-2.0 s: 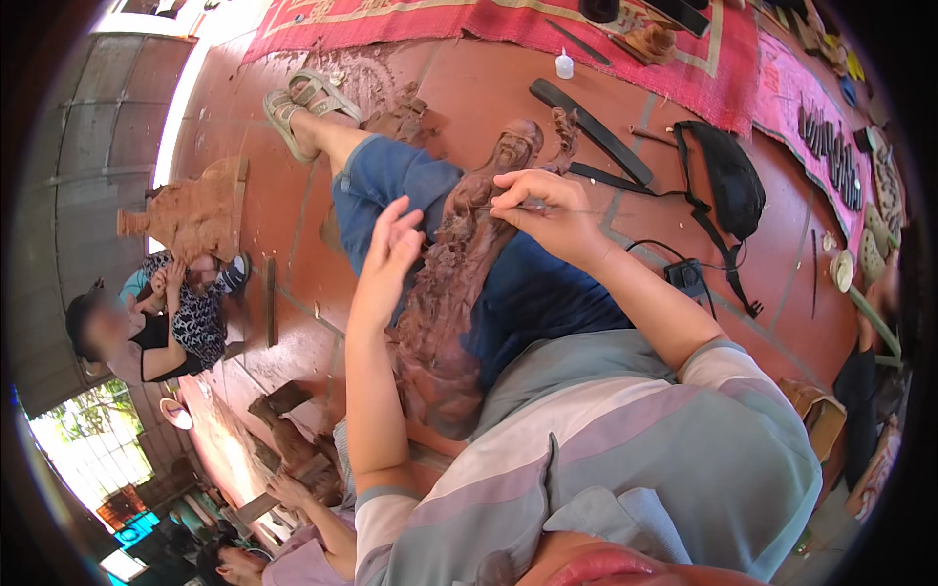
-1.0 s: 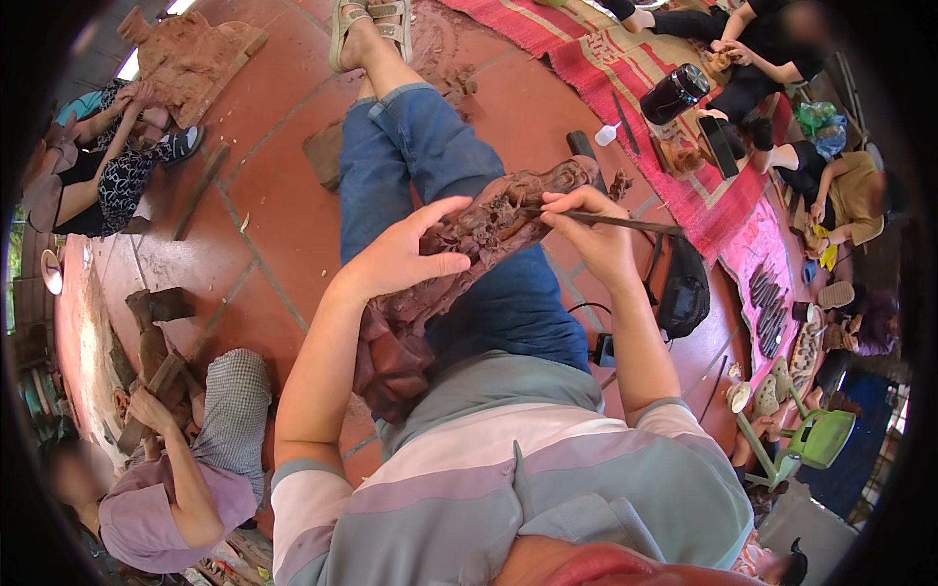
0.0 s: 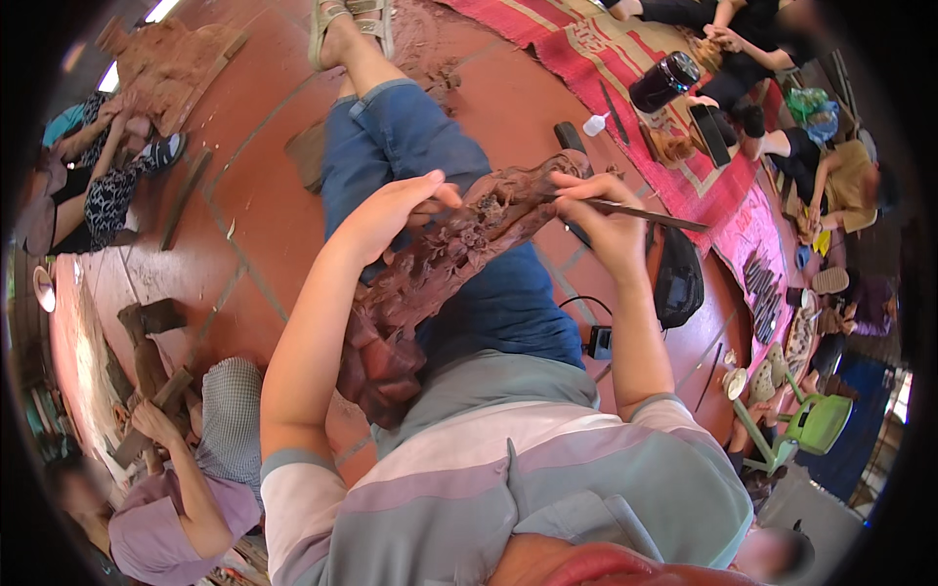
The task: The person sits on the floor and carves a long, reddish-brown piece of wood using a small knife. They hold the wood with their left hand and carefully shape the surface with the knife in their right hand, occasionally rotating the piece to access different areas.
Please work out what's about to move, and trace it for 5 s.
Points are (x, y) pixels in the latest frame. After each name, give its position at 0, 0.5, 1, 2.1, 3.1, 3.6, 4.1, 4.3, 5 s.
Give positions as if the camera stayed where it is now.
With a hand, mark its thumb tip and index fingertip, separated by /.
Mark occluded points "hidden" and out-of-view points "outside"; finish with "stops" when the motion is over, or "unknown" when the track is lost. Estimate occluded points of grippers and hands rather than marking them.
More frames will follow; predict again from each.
flat steel carving knife: (633, 212) (585, 216) (625, 210) (605, 219) (580, 230) (557, 223) (583, 218) (584, 219) (588, 226)
left hand: (437, 172)/(458, 205) (437, 247)/(436, 225) stops
right hand: (562, 200)/(567, 196) (535, 209)/(536, 204) (552, 196)/(555, 191) (544, 206)/(550, 200) (532, 218)/(535, 209) (536, 218)/(535, 212) (538, 208)/(539, 200) (535, 207)/(538, 200) (539, 217)/(541, 214)

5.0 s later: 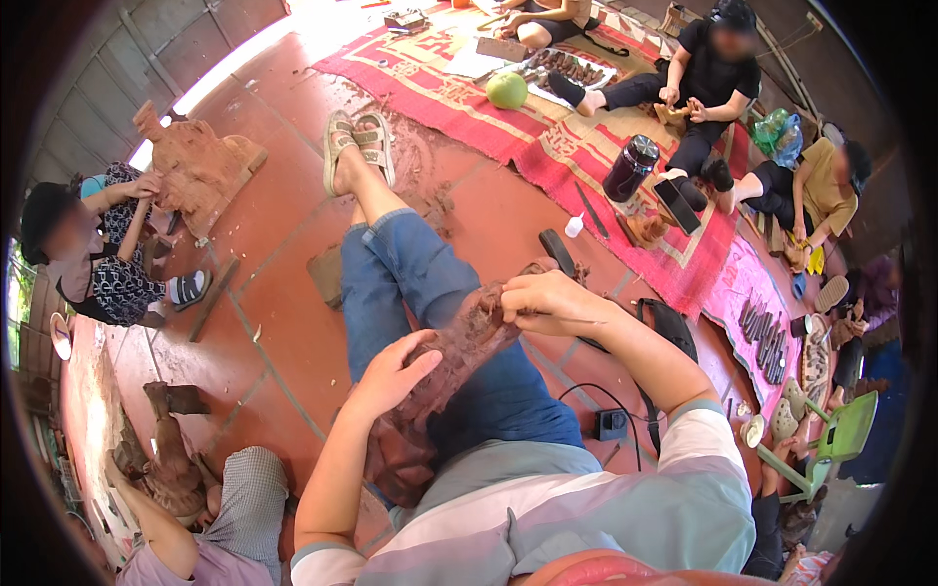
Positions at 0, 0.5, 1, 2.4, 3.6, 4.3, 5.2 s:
flat steel carving knife: (560, 318) (570, 286) (558, 278) (566, 335) (567, 287) (529, 271) (519, 262)
right hand: (518, 317)/(518, 314) (526, 300)/(521, 294) (518, 298)/(515, 291) (514, 314)/(519, 309) (516, 293)/(514, 286) (504, 293)/(500, 287) (504, 301)/(502, 296)

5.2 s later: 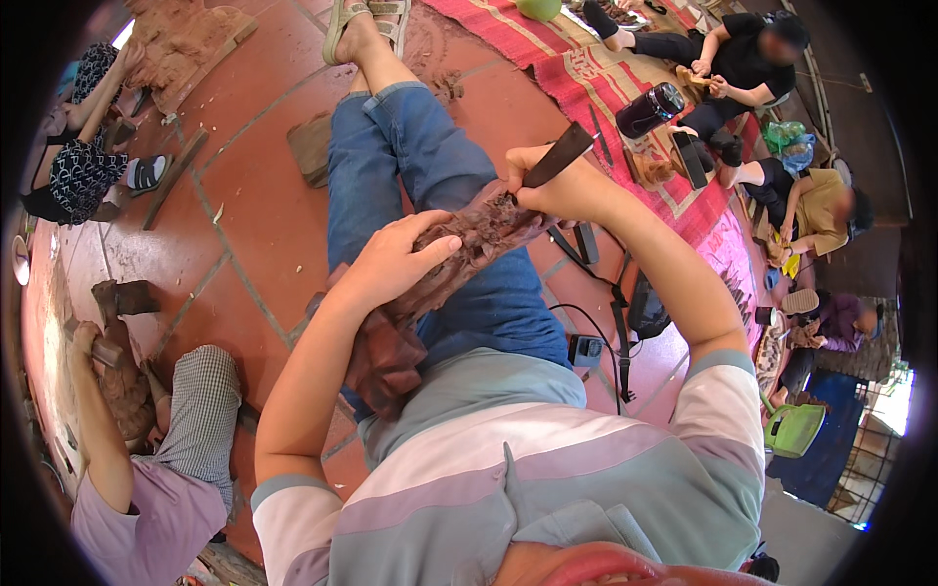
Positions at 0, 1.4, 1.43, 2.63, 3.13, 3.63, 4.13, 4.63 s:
flat steel carving knife: (554, 160) (535, 139) (537, 134) (532, 139) (563, 137) (544, 139) (565, 133) (553, 117)
right hand: (528, 197)/(527, 190) (518, 188)/(521, 179) (520, 185)/(523, 176) (518, 182)/(520, 174) (526, 186)/(533, 177) (522, 182)/(524, 177) (524, 182)/(533, 177) (520, 176)/(525, 170)

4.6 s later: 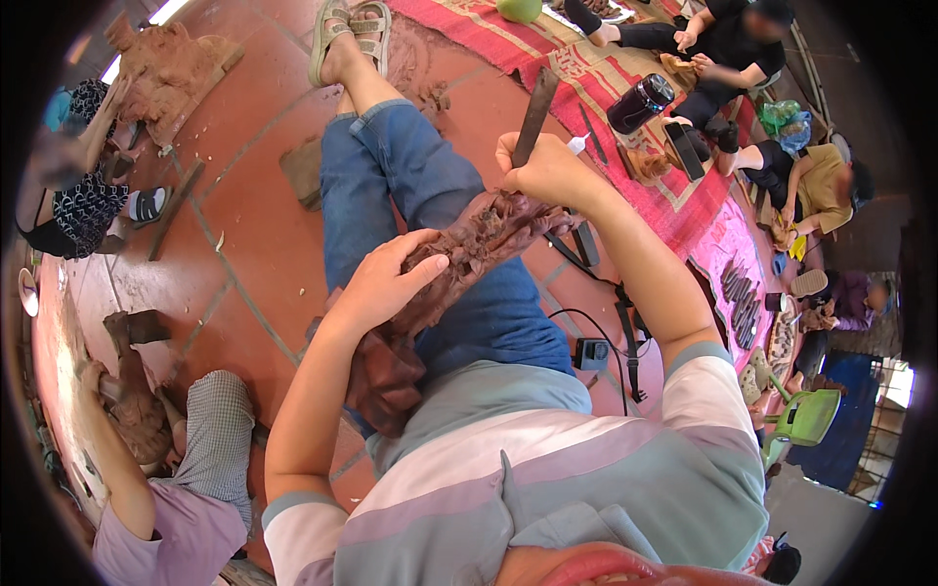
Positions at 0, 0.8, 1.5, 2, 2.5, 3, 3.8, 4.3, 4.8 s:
reddish-brown carved wooden statue: (448, 272) (447, 274) (447, 274) (438, 270) (441, 274) (443, 274) (446, 271) (441, 270) (432, 284)
flat steel carving knife: (532, 123) (528, 135) (543, 141) (524, 156) (507, 149) (506, 137) (506, 125) (573, 119) (672, 226)
left hand: (443, 260)/(434, 236) (441, 259)/(432, 237) (442, 259)/(434, 237) (432, 262)/(430, 240) (425, 259)/(421, 236) (425, 258)/(421, 236) (429, 255)/(424, 234) (374, 248)/(371, 219) (308, 349)/(317, 325)
right hand: (504, 186)/(509, 179) (508, 190)/(518, 177) (509, 197)/(525, 183) (500, 205)/(512, 196) (496, 203)/(500, 189) (492, 198)/(495, 183) (489, 196)/(491, 181) (531, 162)/(545, 151) (648, 184)/(641, 168)

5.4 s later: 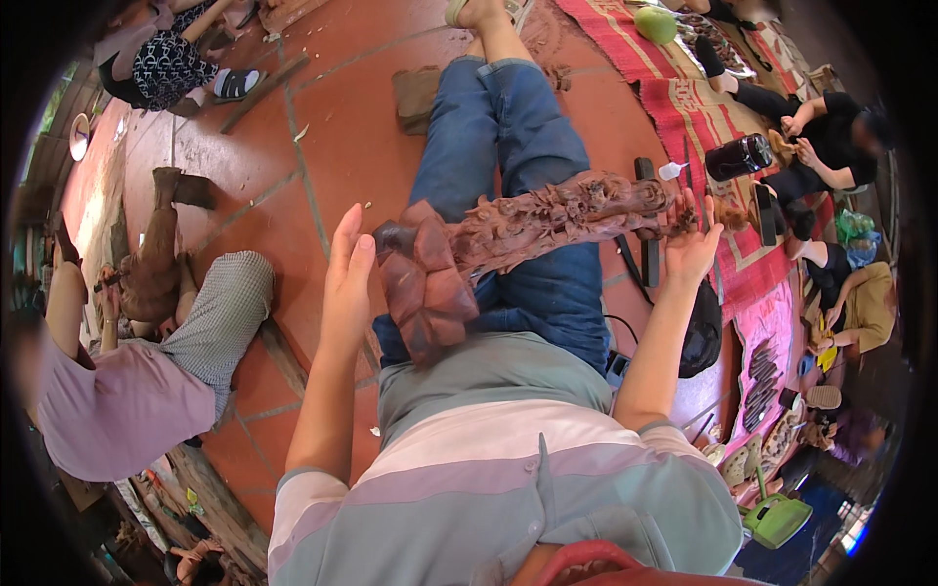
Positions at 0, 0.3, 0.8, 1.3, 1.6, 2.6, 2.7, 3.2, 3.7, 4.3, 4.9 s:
reddish-brown carved wooden statue: (516, 230) (529, 223) (544, 176) (500, 171) (505, 165) (506, 176) (505, 171) (505, 172) (505, 175) stops
flat steel carving knife: (706, 223) (697, 190) (684, 159) (667, 125) (655, 105) (570, 258) (569, 255) (553, 276) (557, 280) (571, 280) (586, 271)
left hand: (361, 237)/(362, 212) (377, 224)/(397, 212) (425, 232)/(439, 211) (411, 274)/(397, 240) (458, 186)/(456, 158) (499, 220)/(485, 187) (498, 220)/(484, 187) (500, 221)/(487, 187) (492, 221)/(486, 181) (460, 199)/(483, 177) (421, 200)/(471, 179)
right hand: (722, 223)/(705, 196) (718, 204)/(698, 178) (689, 82)/(663, 68) (602, 41)/(571, 33) (646, 81)/(624, 72) (525, 225)/(541, 222) (525, 223)/(541, 219) (522, 233)/(537, 237) (520, 236)/(534, 239) (529, 245)/(539, 245) (543, 241)/(554, 239)

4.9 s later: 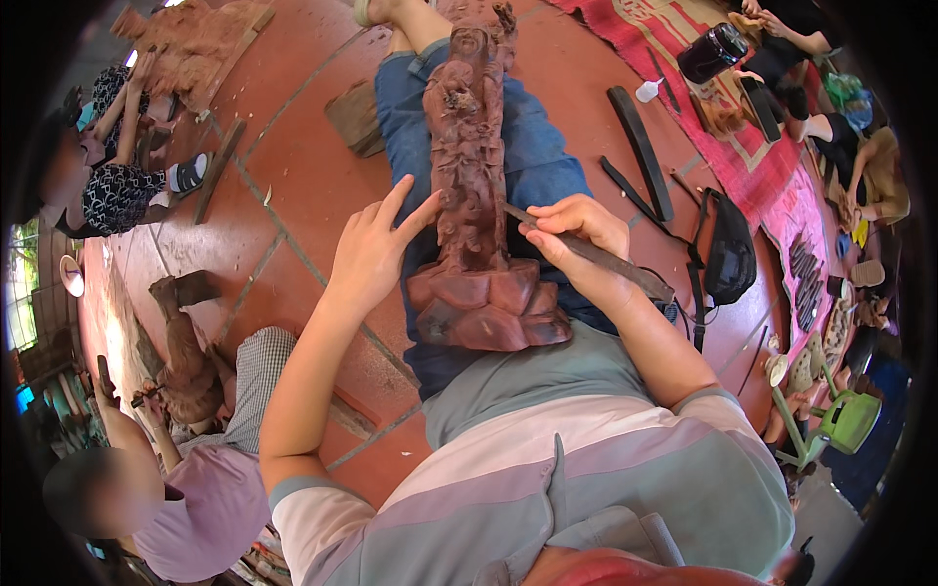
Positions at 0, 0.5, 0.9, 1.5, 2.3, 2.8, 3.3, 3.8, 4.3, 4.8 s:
reddish-brown carved wooden statue: (471, 179) (471, 180) (471, 182) (470, 184) (467, 182) (447, 188) (470, 180) (473, 163) (464, 168) (441, 171)
flat steel carving knife: (589, 252) (575, 243) (534, 259) (529, 284) (501, 329) (499, 348) (526, 229) (602, 118) (635, 85) (651, 145)
left hand: (397, 230)/(437, 191) (416, 218)/(428, 187) (437, 226)/(440, 198) (446, 238)/(441, 202) (486, 251)/(487, 228) (477, 278)/(472, 241) (471, 233)/(434, 204) (463, 217)/(456, 202) (461, 228)/(456, 212) (205, 409)/(193, 376)
right hand: (533, 235)/(543, 229) (529, 225)/(527, 214) (513, 229)/(501, 211) (508, 253)/(507, 237) (456, 336)/(489, 321) (449, 338)/(483, 335) (545, 233)/(570, 251) (594, 15)/(612, 51) outside/(627, 7) (667, 93)/(666, 78)

